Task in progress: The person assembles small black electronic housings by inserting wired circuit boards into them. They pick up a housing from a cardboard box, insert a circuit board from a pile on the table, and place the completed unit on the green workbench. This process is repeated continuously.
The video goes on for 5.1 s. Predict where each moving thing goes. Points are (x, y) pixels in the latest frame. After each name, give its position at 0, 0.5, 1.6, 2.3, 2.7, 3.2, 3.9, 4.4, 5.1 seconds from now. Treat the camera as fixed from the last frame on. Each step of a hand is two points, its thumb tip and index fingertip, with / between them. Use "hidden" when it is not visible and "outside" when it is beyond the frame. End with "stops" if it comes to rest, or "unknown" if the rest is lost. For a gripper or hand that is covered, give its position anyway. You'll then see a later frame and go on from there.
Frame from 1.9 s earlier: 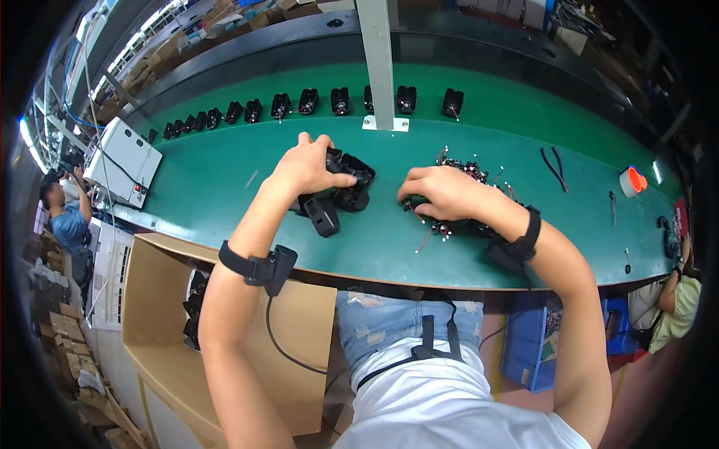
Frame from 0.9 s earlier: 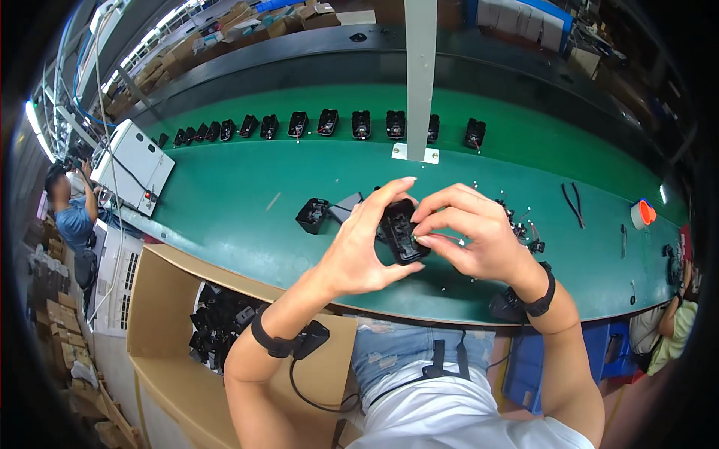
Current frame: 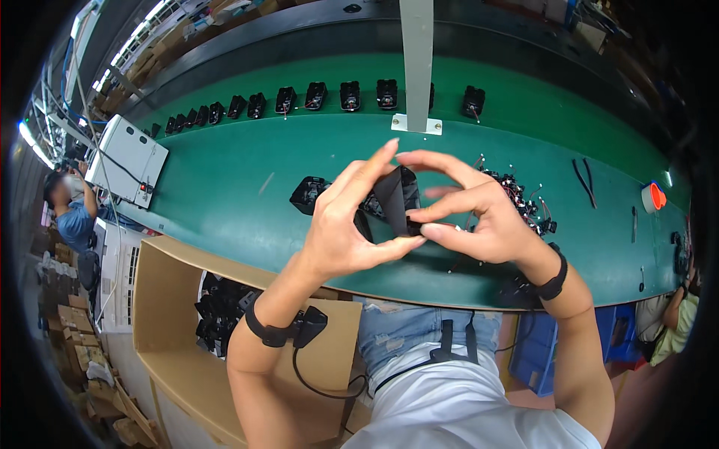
black plastic housing: (398, 202) (401, 204) (500, 112) (486, 112) stops
black plastic housing: (373, 206) (373, 206) (373, 206) (430, 218) (436, 228) (427, 209) (423, 202) (435, 204) (433, 213)
small wired circuit board: hidden hidden hidden (479, 190) (475, 184) (445, 187) (443, 189) (436, 224) hidden
left hand: (414, 239)/(394, 154) (428, 233)/(396, 166) (401, 214)/(384, 182) (420, 244)/(429, 220) (432, 251)/(446, 209) (431, 236)/(438, 188) (432, 241)/(431, 191) (432, 241)/(426, 167) (447, 242)/(430, 160)
right hand: (428, 237)/(414, 218) (439, 231)/(412, 218) (502, 126)/(505, 113) (489, 215)/(478, 201) (473, 197)/(482, 175) (459, 196)/(449, 184) (452, 193)/(450, 187) (446, 223)/(449, 213) (453, 234)/(444, 226)

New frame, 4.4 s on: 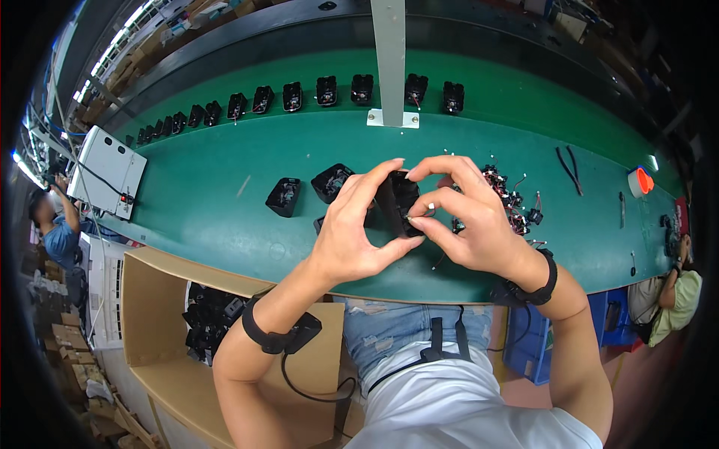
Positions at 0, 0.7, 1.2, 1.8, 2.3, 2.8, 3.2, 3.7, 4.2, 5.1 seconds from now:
black plastic housing: (399, 203) (388, 216) (476, 93) (461, 99) stops
black plastic housing: (333, 182) (333, 182) (333, 182) (334, 178) (338, 173) (385, 210) (384, 220) (395, 226) (397, 226) (478, 98)
small wired circuit board: hidden hidden hidden hidden (448, 156) (428, 191) (406, 227) (411, 232) hidden hidden
left hand: (409, 239)/(397, 162) (424, 239)/(400, 155) (352, 196)/(325, 160) (337, 196)/(328, 159) (345, 183)/(336, 149) (403, 218)/(394, 177) (388, 208)/(409, 186) (390, 200)/(420, 200) (390, 209)/(416, 200) (364, 196)/(345, 167)
right hand: (421, 220)/(424, 210) (429, 230)/(419, 223) (477, 112)/(479, 100) (468, 157)/(467, 139) (451, 155)/(445, 146) (442, 197)/(436, 192) (424, 228)/(420, 223) (431, 243)/(435, 237) (417, 238)/(405, 231) (475, 127)/(478, 110)

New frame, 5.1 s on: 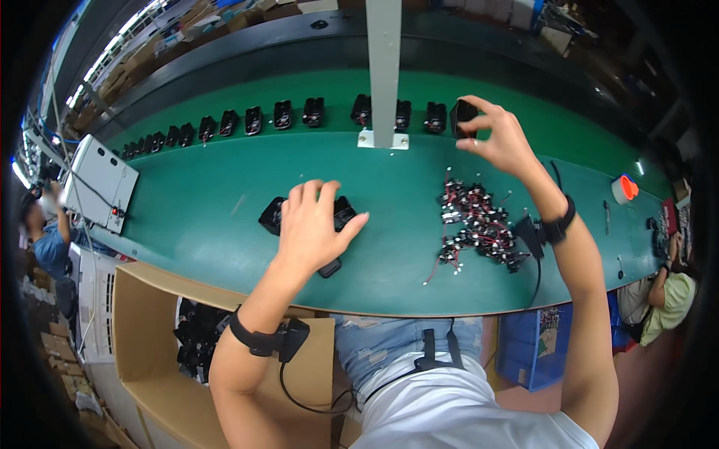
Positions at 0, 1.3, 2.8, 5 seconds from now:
black plastic housing: (464, 119) (431, 128) stops
black plastic housing: (344, 213) (382, 237) (385, 221) (387, 234)
small wired circuit board: hidden (437, 193) (394, 234) hidden
left hand: (354, 215)/(336, 186) (396, 244)/(391, 214) (406, 255)/(395, 178) (405, 259)/(392, 184)
right hand: (461, 146)/(463, 130) (448, 179)/(448, 180) (400, 238)/(408, 230) (420, 264)/(403, 250)

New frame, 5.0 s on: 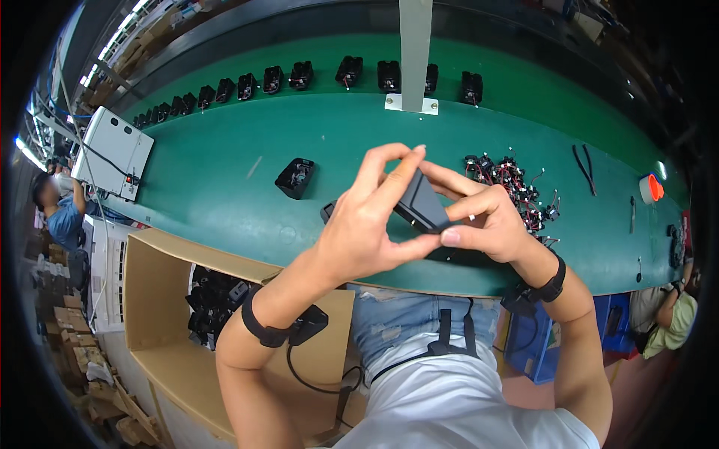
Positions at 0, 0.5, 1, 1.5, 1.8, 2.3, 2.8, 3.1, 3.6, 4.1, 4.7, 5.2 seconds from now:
black plastic housing: (420, 202) (426, 252) (508, 95) (499, 93) stops
black plastic housing: (328, 212) (328, 212) (328, 212) (379, 200) (373, 208) (419, 216) (428, 218) (451, 235) (463, 217) (499, 217) (472, 205) (488, 92)
small wired circuit board: hidden hidden hidden (473, 162) (471, 163) (441, 181) (426, 207) (430, 230) (427, 227) (421, 237) hidden hidden
left hand: (428, 234)/(420, 149) (449, 257)/(443, 167) (355, 238)/(340, 189) (369, 220)/(383, 183) (365, 234)/(376, 194) (409, 225)/(412, 181) (411, 222)/(406, 189) (399, 241)/(407, 201) (395, 228)/(403, 188) (387, 226)/(398, 187) (409, 176)/(412, 170) (370, 166)/(347, 139)
right hand: (445, 240)/(428, 223) (455, 243)/(436, 227) (499, 111)/(501, 98) (481, 171)/(465, 148) (476, 167)/(469, 159) (449, 179)/(447, 174) (436, 206)/(434, 197) (443, 231)/(444, 223) (442, 228)/(447, 217) (440, 236)/(444, 227) (449, 238)/(435, 220) (484, 121)/(482, 104)

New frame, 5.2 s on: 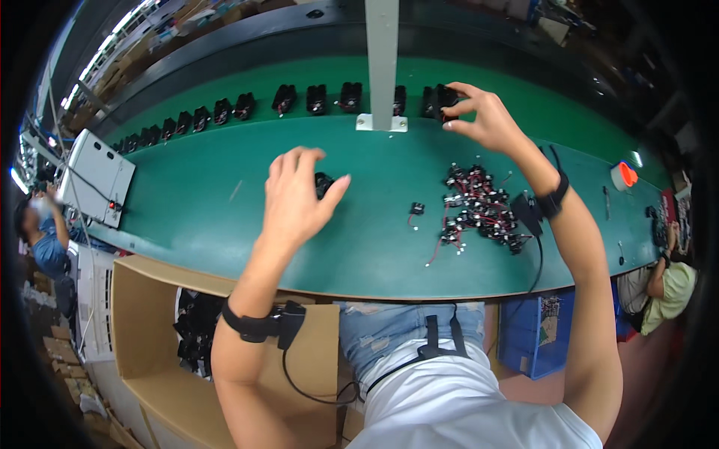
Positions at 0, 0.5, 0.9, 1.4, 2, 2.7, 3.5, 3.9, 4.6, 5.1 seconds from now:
black plastic housing: (447, 103) (471, 108) (446, 103) stops
black plastic housing: (322, 185) (343, 195) (353, 203) (388, 208) (376, 204) (387, 207) (395, 193) (393, 202) (487, 106) (442, 112)
small wired circuit board: (417, 209) (417, 209) (409, 203) (409, 194) (402, 216) (399, 222) hidden hidden hidden hidden
left hand: (342, 182)/(319, 159) (339, 216)/(336, 178) (343, 219)/(346, 184) (384, 236)/(388, 188) (367, 208)/(381, 172) (369, 206)/(386, 178) (374, 182)/(394, 185) (380, 186)/(375, 215) (242, 334)/(211, 315) (239, 326)/(208, 316)
right hand: (449, 131)/(446, 116) (480, 123)/(468, 108) (421, 210)/(410, 204) (418, 200)/(417, 190) (419, 215)/(419, 205) (414, 221)/(418, 212) (411, 231)/(401, 209) (415, 219)/(407, 214) (482, 124)/(485, 112) (544, 150)/(539, 139)

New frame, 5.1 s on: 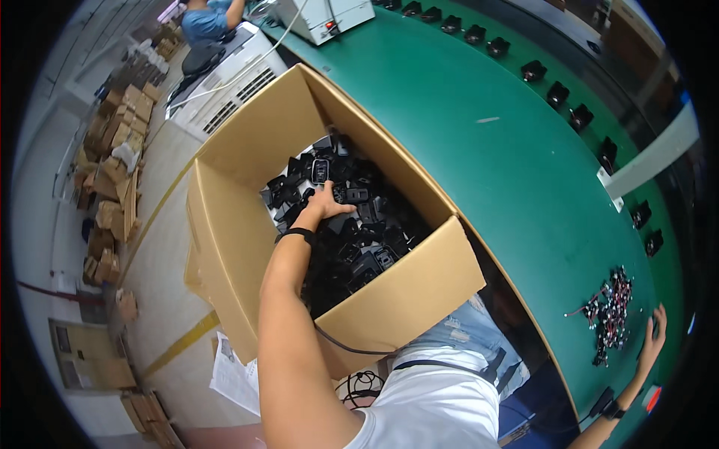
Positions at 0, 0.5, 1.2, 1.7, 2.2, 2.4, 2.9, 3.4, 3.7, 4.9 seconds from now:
black plastic housing: hidden hidden hidden (404, 155) (500, 176) stops
black plastic housing: hidden hidden hidden (420, 125) (537, 178) stops
black plastic housing: hidden (339, 195) (361, 211) (429, 102) (560, 198) stops
black plastic housing: hidden hidden hidden hidden hidden hidden hidden (346, 239) (345, 242) (460, 104)
left hand: (353, 213)/(329, 180) (350, 210)/(336, 186) (367, 230)/(358, 200) (436, 148)/(439, 85) (512, 170)/(512, 110) (352, 175)/(328, 156) (347, 285)/(335, 239) (349, 257)/(341, 221) (347, 255)/(335, 231) (455, 154)/(443, 117)
right hand: (651, 322)/(655, 311) (653, 332)/(656, 322) (649, 331)/(650, 322) (644, 332)/(644, 325) (638, 337)/(638, 331) (640, 338)/(640, 331) (644, 335)/(646, 328) (643, 335)/(643, 326) (642, 334)/(641, 326) (639, 333)/(637, 329)

